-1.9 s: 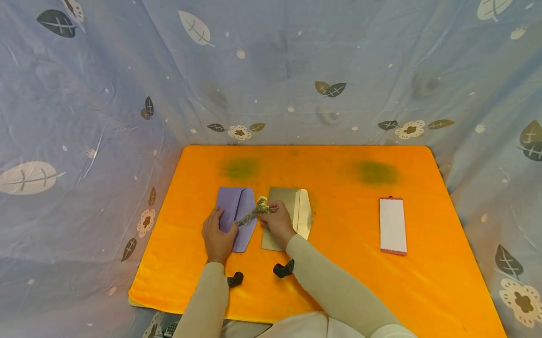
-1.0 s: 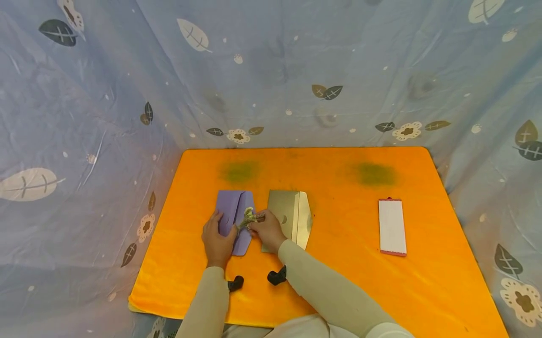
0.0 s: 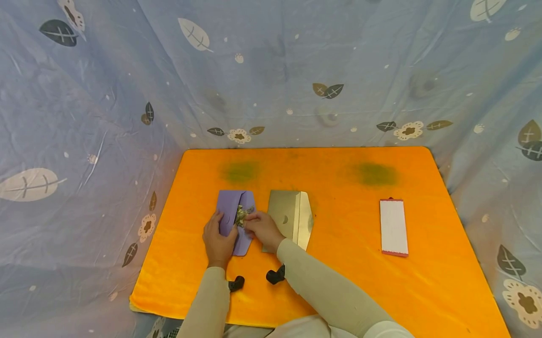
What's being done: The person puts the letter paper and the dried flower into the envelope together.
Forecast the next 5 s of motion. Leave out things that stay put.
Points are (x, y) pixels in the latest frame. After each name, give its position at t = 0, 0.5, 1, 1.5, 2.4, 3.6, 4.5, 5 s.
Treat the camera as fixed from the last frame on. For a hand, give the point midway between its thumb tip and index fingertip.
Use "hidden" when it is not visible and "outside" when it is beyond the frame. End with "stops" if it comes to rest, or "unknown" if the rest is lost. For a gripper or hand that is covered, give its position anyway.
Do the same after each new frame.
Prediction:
dried flower sprig with yellow bloom: (241, 217) (241, 212) (240, 210) (239, 206) hidden hidden hidden hidden
right hand: (245, 223) (236, 222) (236, 218) (235, 215) (235, 211) (244, 215) (246, 220) (247, 221)

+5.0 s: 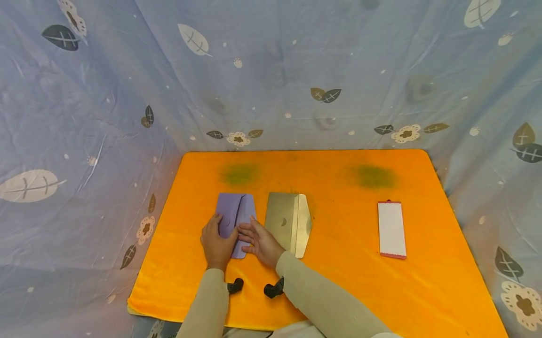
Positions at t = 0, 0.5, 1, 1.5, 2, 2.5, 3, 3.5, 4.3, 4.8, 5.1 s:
right hand: (245, 223) (247, 221) (249, 222) (250, 230) (253, 236) (269, 234) (285, 232) (303, 234) (327, 236) stops

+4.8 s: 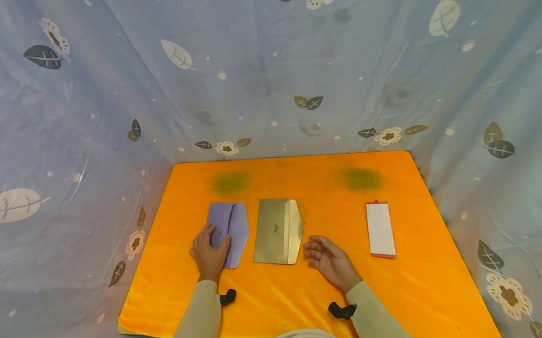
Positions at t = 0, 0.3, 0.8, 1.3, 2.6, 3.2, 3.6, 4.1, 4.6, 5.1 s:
white letter paper with red edges: (380, 230) (380, 230) (380, 230) (380, 230) (385, 229) (370, 239) (367, 242) (368, 245) (366, 247) (358, 252)
left hand: (222, 232) (225, 232) (272, 235) (287, 241) (283, 241) (281, 240) stops
right hand: (318, 240) (317, 241) (317, 241) (322, 243) (401, 238) (387, 238) (385, 241) (392, 244) (387, 247) (372, 247)

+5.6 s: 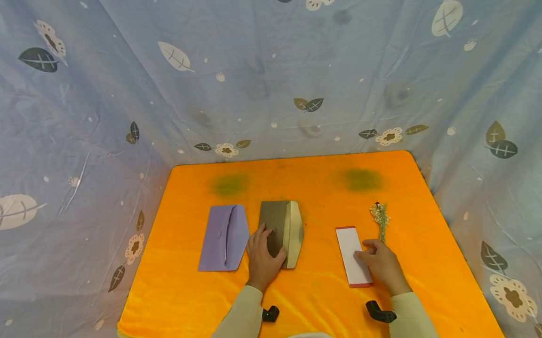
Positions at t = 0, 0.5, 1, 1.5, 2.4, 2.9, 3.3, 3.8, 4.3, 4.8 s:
white letter paper with red edges: (354, 256) (341, 257) (341, 252) (346, 241) (344, 240) (340, 241) (334, 241) (324, 241) (316, 242) (310, 245)
right hand: (363, 249) (353, 250) (353, 251) (358, 244) (356, 245) (353, 242) (346, 244) (337, 244) (328, 245) (322, 248)

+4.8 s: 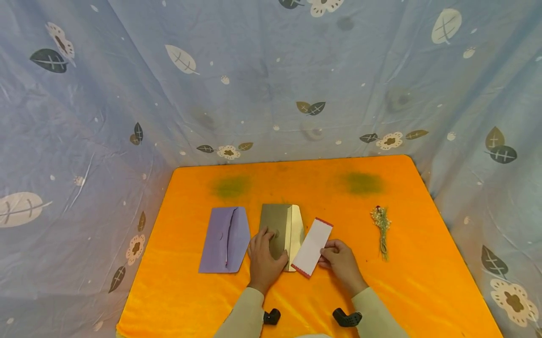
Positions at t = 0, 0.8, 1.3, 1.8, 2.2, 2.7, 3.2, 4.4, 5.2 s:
white letter paper with red edges: (312, 247) (304, 249) (299, 246) (293, 244) (292, 243) (291, 243) (290, 243) (287, 238) hidden
right hand: (324, 250) (315, 252) (310, 250) (304, 252) (302, 252) (300, 254) (298, 253) (290, 251) (288, 252)

